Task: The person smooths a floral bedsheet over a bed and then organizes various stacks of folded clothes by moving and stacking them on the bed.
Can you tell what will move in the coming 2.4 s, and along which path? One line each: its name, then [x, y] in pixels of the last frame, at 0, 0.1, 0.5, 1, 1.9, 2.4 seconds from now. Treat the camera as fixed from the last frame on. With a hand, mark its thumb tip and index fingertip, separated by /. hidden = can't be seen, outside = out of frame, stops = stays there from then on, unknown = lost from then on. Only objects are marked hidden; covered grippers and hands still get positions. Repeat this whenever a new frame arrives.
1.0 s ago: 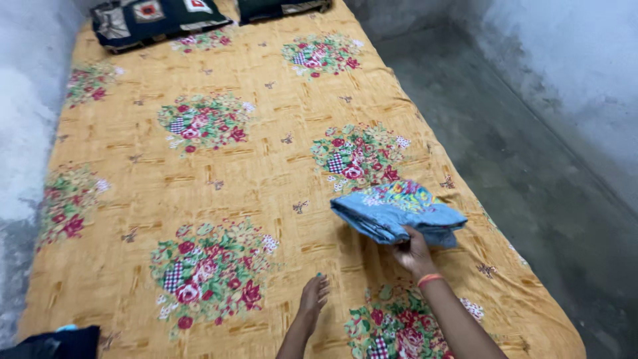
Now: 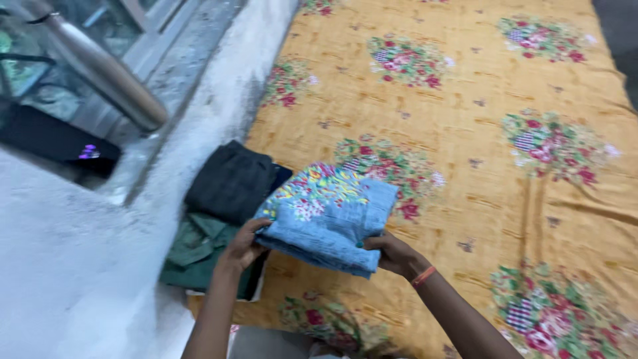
folded blue garment with colorful embroidery: [327, 217] [290, 208] [228, 215] [215, 224] stops
left hand: [270, 220]/[275, 218] [234, 224]/[240, 215] [185, 246]/[195, 248] [181, 264]/[176, 263] [260, 254]/[241, 228] [276, 306]/[261, 275]
right hand: [363, 245]/[350, 231] [332, 241]/[322, 224] [260, 248]/[264, 249] [261, 218]/[268, 209] [344, 270]/[340, 270] [374, 318]/[366, 319]

